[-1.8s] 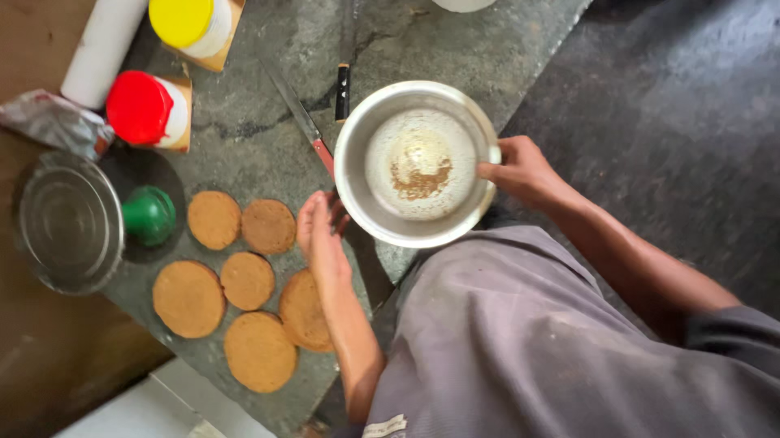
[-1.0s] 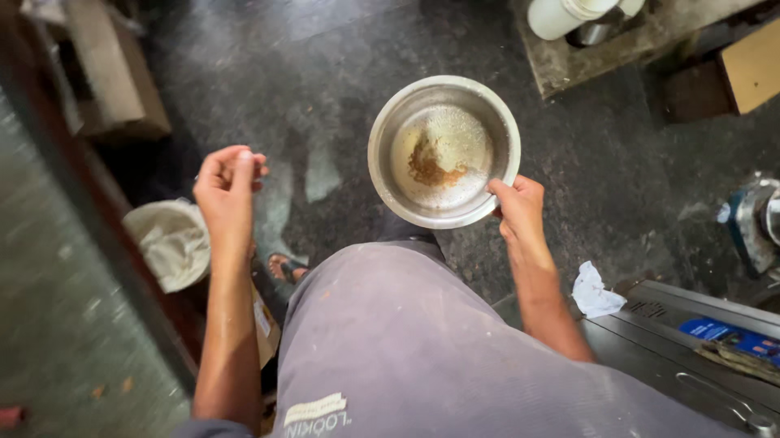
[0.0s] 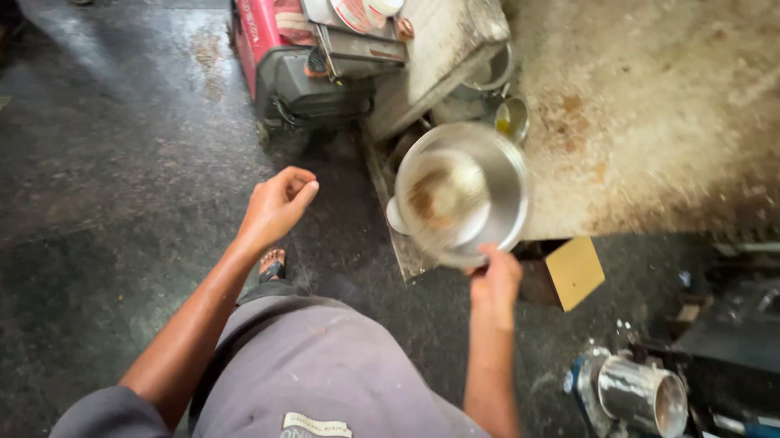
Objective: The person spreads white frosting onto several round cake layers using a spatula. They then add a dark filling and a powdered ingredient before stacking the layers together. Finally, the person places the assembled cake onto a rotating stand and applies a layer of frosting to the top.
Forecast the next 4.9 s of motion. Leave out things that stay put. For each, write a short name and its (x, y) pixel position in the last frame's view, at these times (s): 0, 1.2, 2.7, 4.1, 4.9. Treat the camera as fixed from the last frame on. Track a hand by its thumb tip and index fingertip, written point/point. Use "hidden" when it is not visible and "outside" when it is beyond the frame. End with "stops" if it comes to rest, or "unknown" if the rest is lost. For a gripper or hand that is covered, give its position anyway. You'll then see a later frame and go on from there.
left hand: (313, 185)/(308, 181) (217, 229)/(208, 216) outside outside outside
right hand: (485, 246)/(489, 246) (495, 12)/(488, 19) outside outside outside

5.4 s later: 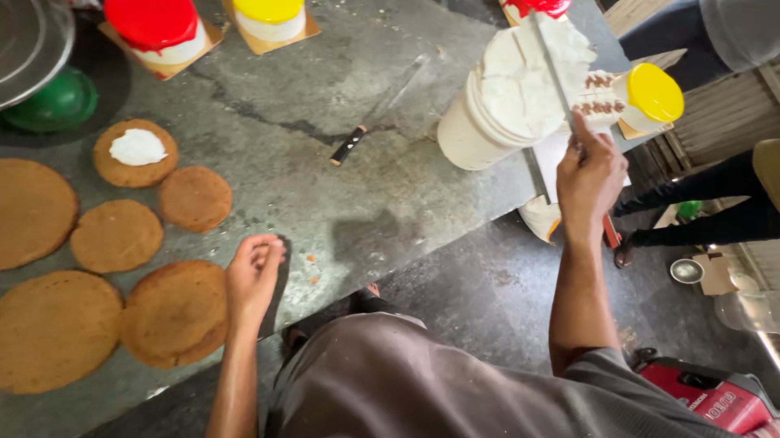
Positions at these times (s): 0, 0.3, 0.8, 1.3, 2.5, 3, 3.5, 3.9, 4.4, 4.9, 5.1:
red-handled metal spatula: (569, 107) (571, 101) (526, 123) (239, 176) (255, 151) (600, 119) (578, 133) (548, 140) (234, 222) (300, 172) (529, 100)
left hand: (278, 245)/(276, 241) (368, 222)/(363, 214) (364, 232)/(357, 228) (249, 295)/(243, 289) (235, 313)/(230, 302) (333, 265)/(327, 257) (425, 245)/(417, 237) (389, 257)/(381, 250) (169, 360)/(161, 353) (116, 331)/(117, 324) (157, 299)/(157, 292)
right hand: (580, 145)/(580, 114) (584, 126)/(585, 99) (540, 136)/(530, 119) (286, 196)/(264, 182) (284, 171)/(275, 153) (614, 158)/(608, 126) (590, 147)/(588, 127) (561, 171)/(556, 149) (278, 254)/(262, 226) (328, 208)/(326, 180) (526, 132)/(538, 99)

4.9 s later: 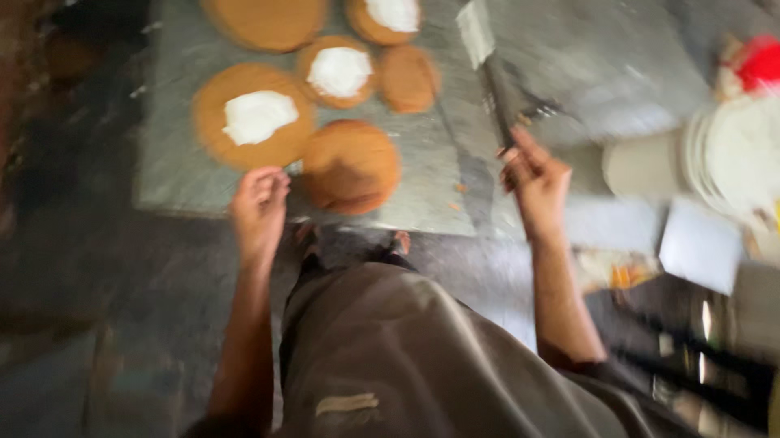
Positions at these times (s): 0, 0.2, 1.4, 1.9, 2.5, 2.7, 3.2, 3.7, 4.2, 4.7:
red-handled metal spatula: (501, 112) (720, 139) (575, 119) (309, 52) (292, 76) (301, 117) (323, 167) (273, 49) (362, 94) (329, 202)
left hand: (280, 174)/(276, 170) (327, 163)/(323, 158) (379, 171)/(374, 169) (129, 149)/(133, 144) (188, 148)/(162, 129) (195, 144)/(169, 129) (174, 136)/(171, 130) (180, 145)/(167, 136) (195, 136)/(187, 130) (177, 179)/(180, 169)
right hand: (509, 152)/(515, 129) (704, 162)/(727, 141) (585, 152)/(587, 125) (327, 103)/(321, 78) (313, 117)/(300, 88) (309, 131)/(302, 113) (339, 192)/(331, 175) (288, 68)/(283, 53) (359, 137)/(361, 132) (325, 226)/(325, 215)

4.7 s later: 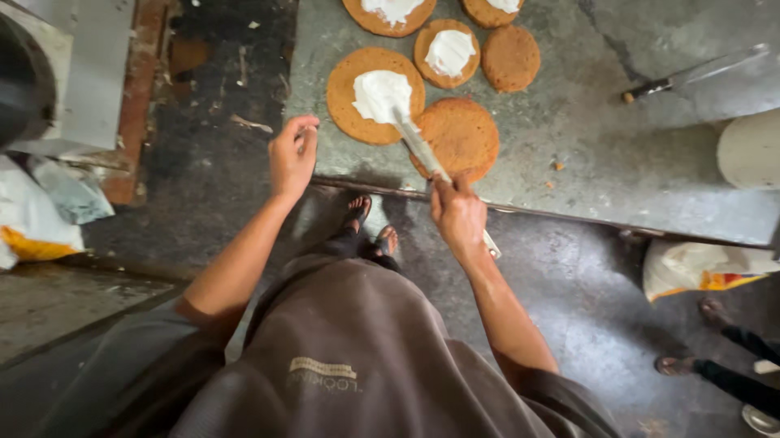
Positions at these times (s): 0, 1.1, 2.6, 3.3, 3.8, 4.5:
red-handled metal spatula: (436, 170) (365, 176) (444, 117) (439, 129) (473, 83) (498, 78)
left hand: (311, 133)/(313, 126) (252, 101)/(262, 88) (294, 107)/(278, 68) (302, 97)/(292, 64) (316, 105)/(306, 73) (318, 87)/(299, 56)
right hand: (429, 192)/(430, 182) (348, 192)/(348, 199) (443, 142)/(448, 136) (441, 146)/(441, 146) (474, 114)/(475, 108) (489, 95)/(499, 82)

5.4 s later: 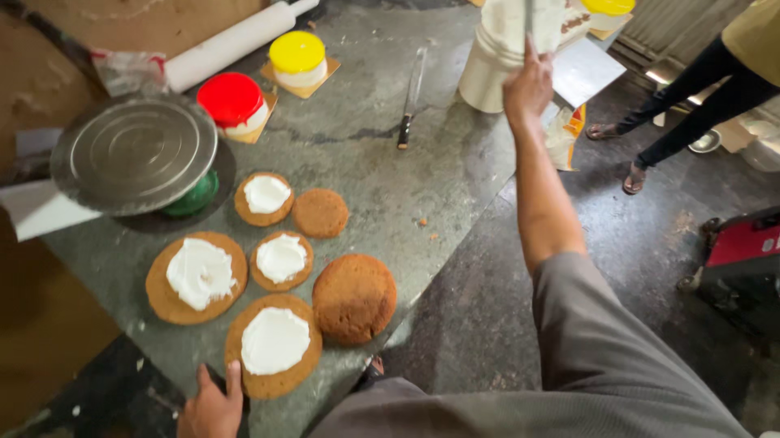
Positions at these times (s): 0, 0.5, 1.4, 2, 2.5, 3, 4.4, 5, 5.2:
red-handled metal spatula: (529, 30) (372, 182) (161, 429) outside hidden hidden (149, 304) (195, 290) (231, 343)
small plastic tub of dark filling: hidden hidden hidden hidden hidden hidden (38, 342) outside outside
left hand: (236, 362)/(199, 363) (229, 345)/(201, 348) outside unknown
right hand: (525, 70)/(534, 33) (382, 218)/(374, 196) outside/(166, 419) outside unknown

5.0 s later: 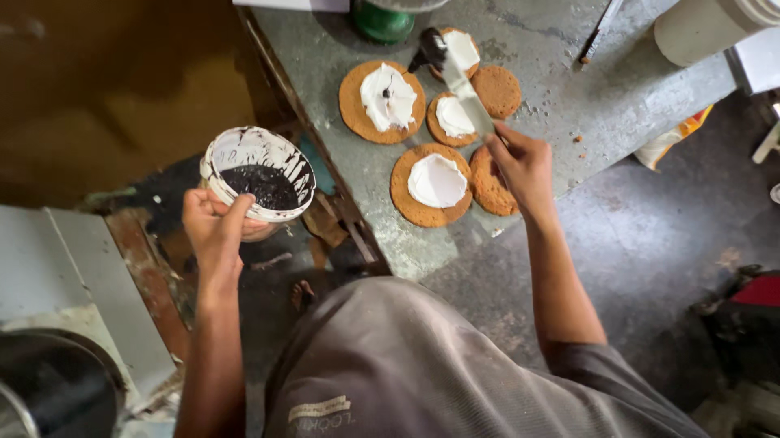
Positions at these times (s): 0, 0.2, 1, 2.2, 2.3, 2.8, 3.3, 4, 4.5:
red-handled metal spatula: (481, 122) (490, 181) (408, 122) (533, 131) (524, 139) (514, 130) (508, 60) (515, 59) (481, 72)
small plastic tub of dark filling: (257, 180) (270, 169) (284, 163) (430, 113) (410, 118) (357, 151) (417, 121) (407, 103) (324, 105)
left hand: (246, 194)/(219, 194) (261, 189)/(233, 185) (271, 181)/(246, 174) (411, 128)/(388, 116) (394, 133)/(368, 122) (346, 165)/(318, 163) (390, 144)/(365, 147) (374, 132)/(357, 138) (301, 152)/(285, 152)
right hand: (491, 141)/(490, 129) (497, 200)/(503, 185) (422, 145)/(415, 123) (543, 135)/(541, 122) (534, 142)/(533, 129) (527, 136)/(528, 128) (521, 74)/(516, 58) (524, 71)/(521, 53) (503, 100)/(484, 72)

